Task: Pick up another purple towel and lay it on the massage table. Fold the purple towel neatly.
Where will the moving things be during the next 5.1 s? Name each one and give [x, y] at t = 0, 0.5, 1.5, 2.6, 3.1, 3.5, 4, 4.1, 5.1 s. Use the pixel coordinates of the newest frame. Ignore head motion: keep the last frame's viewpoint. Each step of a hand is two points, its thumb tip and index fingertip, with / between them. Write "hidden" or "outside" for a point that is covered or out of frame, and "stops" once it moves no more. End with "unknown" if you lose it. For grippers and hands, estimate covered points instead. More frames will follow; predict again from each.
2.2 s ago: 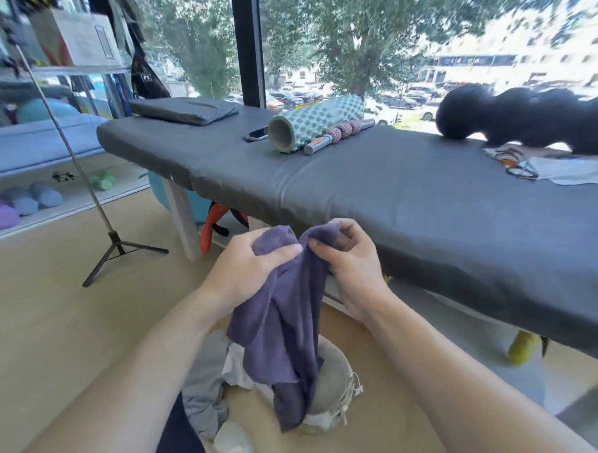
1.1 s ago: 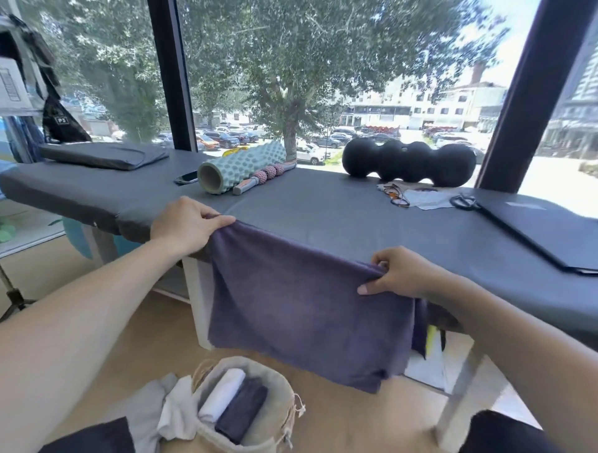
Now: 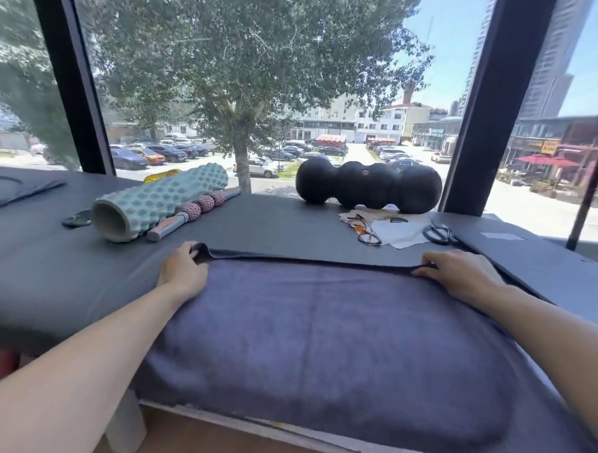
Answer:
purple towel: [322, 341] [305, 329] [309, 324] [308, 316] [336, 323] [366, 327] [341, 333] [326, 330] [272, 331]
left hand: [204, 265]/[195, 244] [233, 253]/[207, 246] [227, 277]/[217, 260] outside/[554, 390] outside unknown
right hand: [412, 268]/[433, 274] [288, 257]/[286, 244] [283, 269]/[288, 250] [456, 273]/[470, 275] [497, 258]/[506, 269] [542, 233]/[542, 230] [326, 191]/[328, 196] [306, 198]/[306, 202] [242, 235]/[241, 237]

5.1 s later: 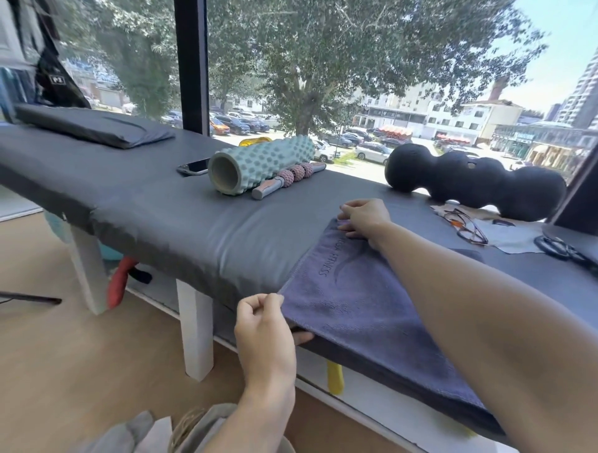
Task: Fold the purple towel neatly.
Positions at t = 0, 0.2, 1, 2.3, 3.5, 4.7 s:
purple towel: [374, 304] [375, 303] [381, 299] [460, 313] [435, 332] [436, 319]
left hand: [277, 295]/[278, 301] [285, 293]/[273, 298] outside/[508, 383] [539, 350]/[533, 401] [396, 331]/[389, 303] [469, 424]/[439, 319]
right hand: [344, 207]/[341, 208] [351, 210]/[350, 215] [448, 254]/[480, 272] [499, 211]/[516, 212] [400, 228]/[401, 241] [453, 245]/[470, 236]

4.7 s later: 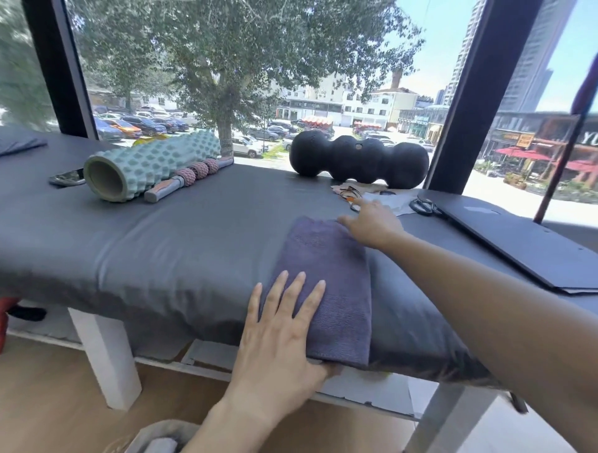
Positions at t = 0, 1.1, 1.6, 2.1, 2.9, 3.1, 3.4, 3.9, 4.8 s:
purple towel: [327, 285] [318, 300] [313, 300] [320, 303] [338, 266] [332, 263] [330, 278] [328, 289] [328, 279]
left hand: [345, 364]/[321, 284] [289, 274]/[297, 275] [275, 260]/[271, 244] [277, 285]/[282, 248] [306, 269]/[300, 230] [297, 265]/[294, 241] [281, 268]/[288, 259] [272, 260]/[291, 272] [312, 297]/[302, 251]
right hand: [338, 218]/[354, 208] [344, 274]/[324, 246] [362, 352]/[319, 339] [338, 290]/[350, 282] [355, 252]/[352, 233] [356, 267]/[352, 242] [363, 276]/[360, 261] [378, 278]/[355, 293] [342, 300]/[345, 255]

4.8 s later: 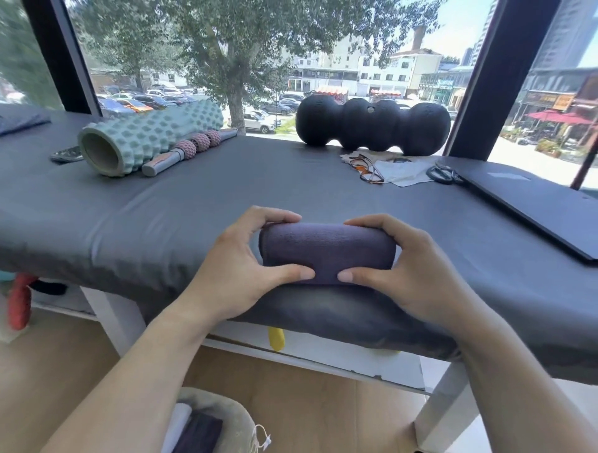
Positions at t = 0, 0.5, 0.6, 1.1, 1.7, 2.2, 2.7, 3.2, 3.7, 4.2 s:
purple towel: [327, 252] [328, 245] [329, 244] [336, 248] [323, 249] [326, 250] [326, 247] [294, 241] [84, 389] [51, 436]
left hand: [309, 272]/[298, 222] [306, 239]/[289, 228] [304, 226]/[288, 221] [350, 265]/[334, 220] [334, 276]/[307, 215] [333, 280]/[309, 220] [333, 279]/[307, 218] [294, 257]/[266, 200] [146, 352]/[156, 314] [113, 405]/[120, 374]
right hand: [342, 274]/[346, 226] [356, 250]/[367, 224] [361, 233]/[365, 221] [377, 229]/[366, 222] [340, 246]/[338, 217] [353, 241]/[380, 214] [348, 242]/[382, 210] [318, 250]/[343, 175] [116, 342]/[164, 252] [105, 394]/[110, 385]

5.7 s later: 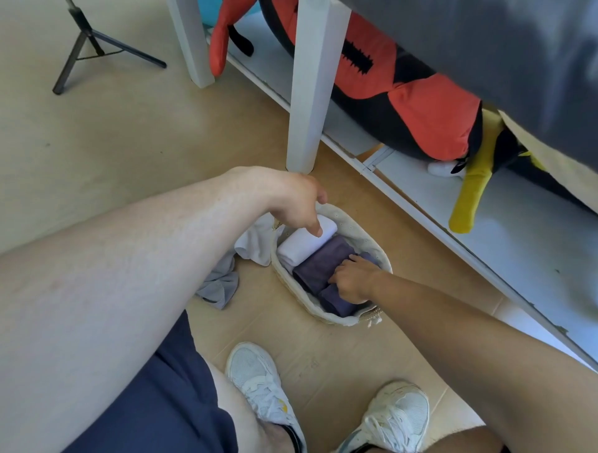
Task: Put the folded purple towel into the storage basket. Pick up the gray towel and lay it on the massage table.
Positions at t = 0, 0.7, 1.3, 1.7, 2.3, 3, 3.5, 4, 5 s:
gray towel: [218, 280] [218, 280] [218, 280] [218, 280] [201, 254] [161, 279] [428, 368] hidden hidden
left hand: [325, 229]/[325, 197] [316, 219]/[319, 193] [296, 216]/[299, 192] [269, 200]/[277, 182] [225, 204]/[231, 201] [236, 149]/[241, 190] [448, 73]/[423, 137] unknown
right hand: [334, 285]/[333, 288] [337, 271]/[326, 260] [318, 279]/[300, 254] [302, 238]/[293, 232] [221, 263]/[228, 268] [209, 223]/[210, 216] [454, 116]/[498, 70] outside unknown

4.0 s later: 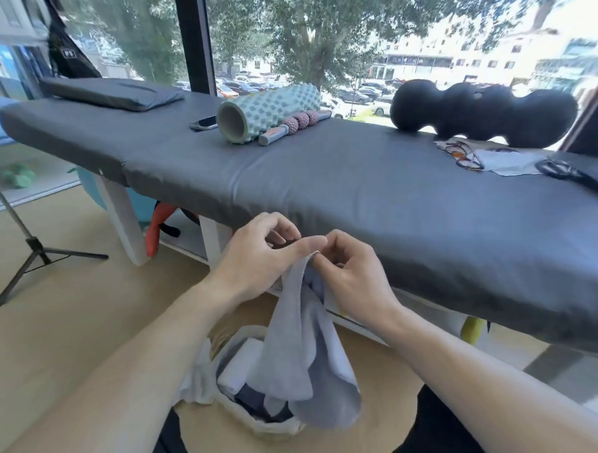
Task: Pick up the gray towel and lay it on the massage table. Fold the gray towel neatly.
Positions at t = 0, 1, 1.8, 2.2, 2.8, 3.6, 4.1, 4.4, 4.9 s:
gray towel: [304, 350] [467, 293] [446, 241] [428, 220] [400, 213] [393, 202] [388, 200] [408, 201] [418, 204]
left hand: [326, 242]/[303, 236] [348, 199]/[357, 208] [301, 160]/[309, 160] [316, 147]/[332, 144] [321, 162]/[303, 153] [315, 148]/[311, 151] [330, 172]/[321, 161] [297, 174]/[291, 163] [573, 280]/[555, 242]
right hand: [311, 253]/[318, 265] [439, 255]/[455, 256] [595, 195]/[584, 204] [597, 171]/[583, 174] [385, 187]/[385, 173] [385, 176]/[384, 163] [397, 175]/[397, 164] [492, 187]/[490, 181] [536, 206]/[545, 195]

